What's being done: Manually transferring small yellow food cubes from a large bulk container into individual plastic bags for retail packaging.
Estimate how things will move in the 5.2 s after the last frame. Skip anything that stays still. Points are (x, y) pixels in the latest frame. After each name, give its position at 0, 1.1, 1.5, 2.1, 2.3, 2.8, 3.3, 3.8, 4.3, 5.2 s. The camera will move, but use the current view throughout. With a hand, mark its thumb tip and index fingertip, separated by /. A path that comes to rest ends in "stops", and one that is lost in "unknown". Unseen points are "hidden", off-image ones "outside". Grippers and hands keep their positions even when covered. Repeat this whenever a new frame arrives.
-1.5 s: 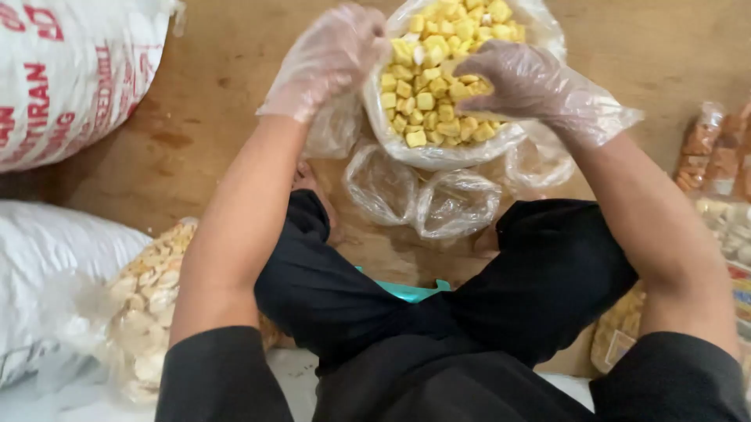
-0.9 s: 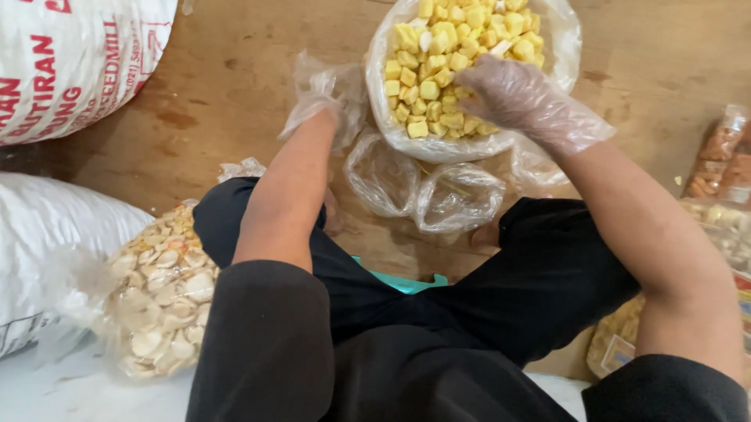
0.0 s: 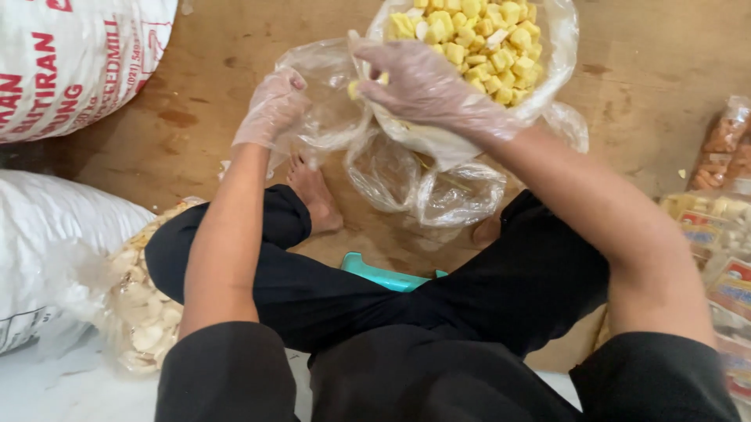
small clear plastic bag: (323, 94) (324, 81) (333, 89) (340, 108) stops
yellow food cube: (354, 89) hidden hidden hidden hidden hidden (398, 47) (327, 98) stops
left hand: (300, 107)/(303, 90) (325, 100)/(309, 79) (327, 89)/(318, 80) (307, 11)/outside (345, 40)/(326, 23) (438, 55)/(437, 61) (402, 50)/(394, 35) (329, 85)/(309, 76) (359, 41)/(362, 27) (368, 65)/(376, 44)
right hand: (354, 80)/(356, 70) (336, 116)/(334, 93) (365, 109)/(370, 107) (454, 95)/(464, 92) (457, 85)/(466, 86) (428, 56)/(432, 63) (457, 82)/(454, 62) (458, 114)/(442, 92) (462, 90)/(465, 80) (481, 117)/(473, 100)

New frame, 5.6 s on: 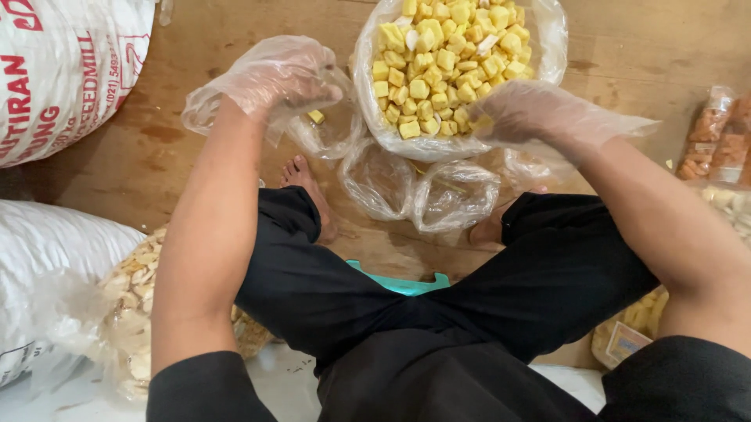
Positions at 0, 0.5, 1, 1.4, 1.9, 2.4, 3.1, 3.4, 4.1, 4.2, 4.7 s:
yellow food cube: (345, 97) (333, 123) (333, 123) (333, 123) hidden hidden hidden hidden hidden hidden hidden
yellow food cube: hidden hidden hidden hidden (429, 83) (339, 96) hidden hidden hidden hidden hidden
yellow food cube: hidden hidden hidden hidden hidden hidden hidden hidden (380, 72) (362, 76) (335, 92)
left hand: (337, 94)/(327, 74) (370, 57)/(356, 66) (376, 61)/(363, 66) (415, 76)/(418, 54) (432, 102)/(436, 67) (344, 120)/(341, 106) (376, 89)/(388, 44) (431, 108)/(455, 36) (386, 97)/(357, 81) (372, 101)/(352, 87) (337, 106)/(320, 92)
right hand: (481, 132)/(465, 120) (480, 127)/(477, 125) (473, 128)/(471, 124) (466, 108)/(466, 95) (456, 66)/(471, 58) (498, 75)/(506, 60) (488, 76)/(485, 61) (453, 73)/(462, 76) (481, 59)/(476, 56) (482, 90)/(474, 73) (472, 103)/(462, 91)

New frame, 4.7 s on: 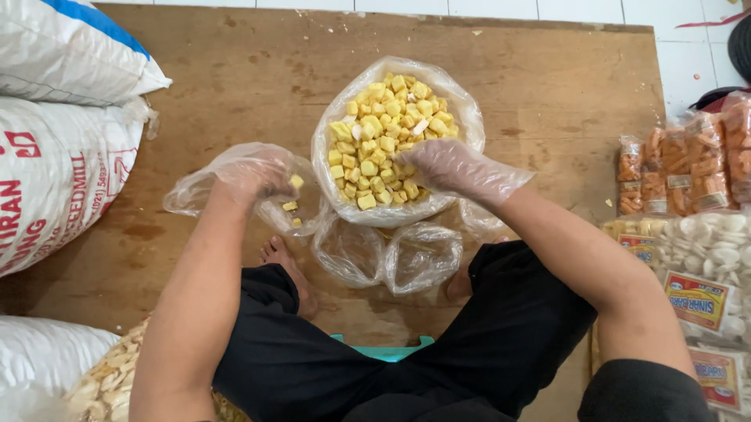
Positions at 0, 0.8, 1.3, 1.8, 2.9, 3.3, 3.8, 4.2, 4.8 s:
left hand: (297, 193)/(283, 183) (388, 191)/(348, 185) (386, 182)/(359, 166) (381, 175)/(363, 152) (310, 199)/(293, 186) (352, 189)/(335, 185) (368, 183)/(357, 178) (389, 181)/(378, 163) (304, 189)/(301, 186)
right hand: (412, 177)/(403, 169) (378, 160)/(378, 176) (381, 163)/(389, 171) (382, 156)/(385, 164) (434, 164)/(436, 158) (439, 153)/(454, 150) (425, 158)/(441, 149) (383, 176)/(388, 166) (417, 166)/(425, 159)

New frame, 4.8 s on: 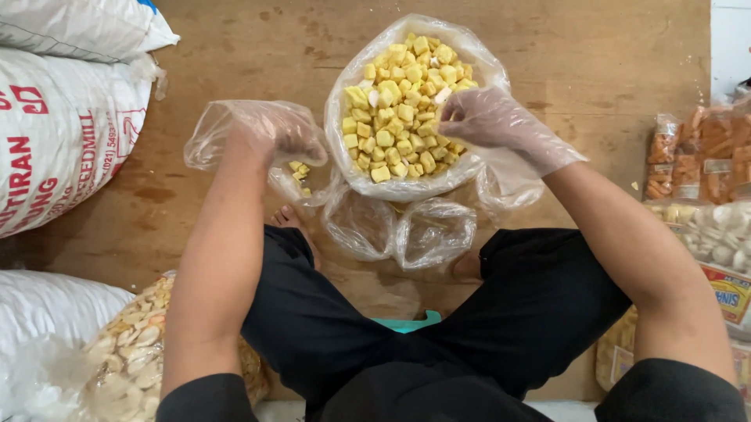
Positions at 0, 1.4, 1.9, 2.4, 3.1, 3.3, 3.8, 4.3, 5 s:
left hand: (314, 158)/(312, 155) (376, 131)/(355, 140) (319, 151)/(307, 146) (387, 122)/(387, 99) (311, 139)/(301, 134) (338, 140)/(328, 131) (351, 134)/(341, 124) (391, 134)/(380, 117) (305, 152)/(286, 154)
right hand: (436, 137)/(444, 130) (403, 127)/(392, 118) (418, 142)/(418, 130) (393, 116)/(388, 115) (410, 153)/(405, 135) (407, 151)/(408, 138) (410, 158)/(423, 144) (383, 125)/(398, 129) (449, 115)/(435, 106)

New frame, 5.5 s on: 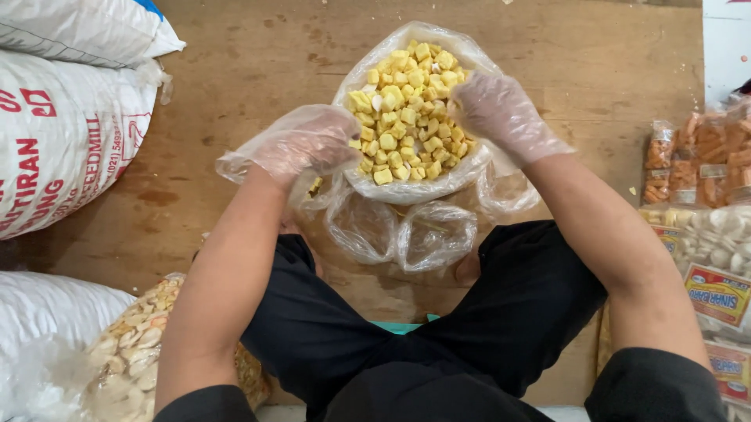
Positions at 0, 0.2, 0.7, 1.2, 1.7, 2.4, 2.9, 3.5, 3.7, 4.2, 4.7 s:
left hand: (355, 154)/(348, 149) (357, 154)/(357, 158) (364, 168)/(367, 167) (377, 153)/(374, 155) (426, 128)/(410, 120) (387, 160)/(382, 169) (376, 144)/(374, 152) (376, 143)/(375, 153) (385, 138)/(386, 148) (363, 113)/(364, 120) (418, 128)/(402, 118)
right hand: (455, 102)/(478, 120) (463, 103)/(467, 127) (430, 140)/(429, 128) (435, 103)/(429, 95) (434, 107)/(435, 113) (434, 159)/(430, 148) (422, 153)/(422, 149) (419, 182)/(438, 165) (418, 181)/(437, 176) (402, 120)/(425, 143) (421, 116)/(424, 140)

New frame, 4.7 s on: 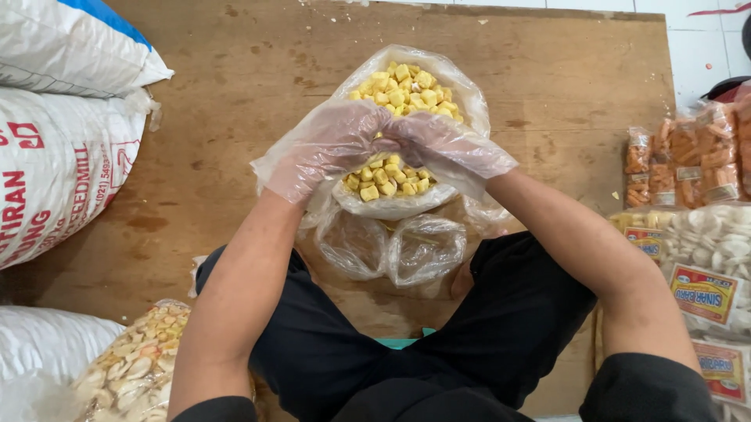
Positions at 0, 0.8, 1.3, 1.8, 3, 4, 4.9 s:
left hand: (399, 143)/(383, 134) (332, 125)/(325, 136) (295, 175)/(293, 173) (317, 168)/(314, 177) (417, 127)/(376, 132) (409, 174)/(382, 156) (398, 176)/(382, 140)
right hand: (403, 132)/(408, 154) (431, 79)/(426, 103) (421, 141)/(421, 125) (410, 147)/(420, 131) (398, 122)/(395, 136) (385, 142)/(393, 159) (388, 135)/(402, 159)

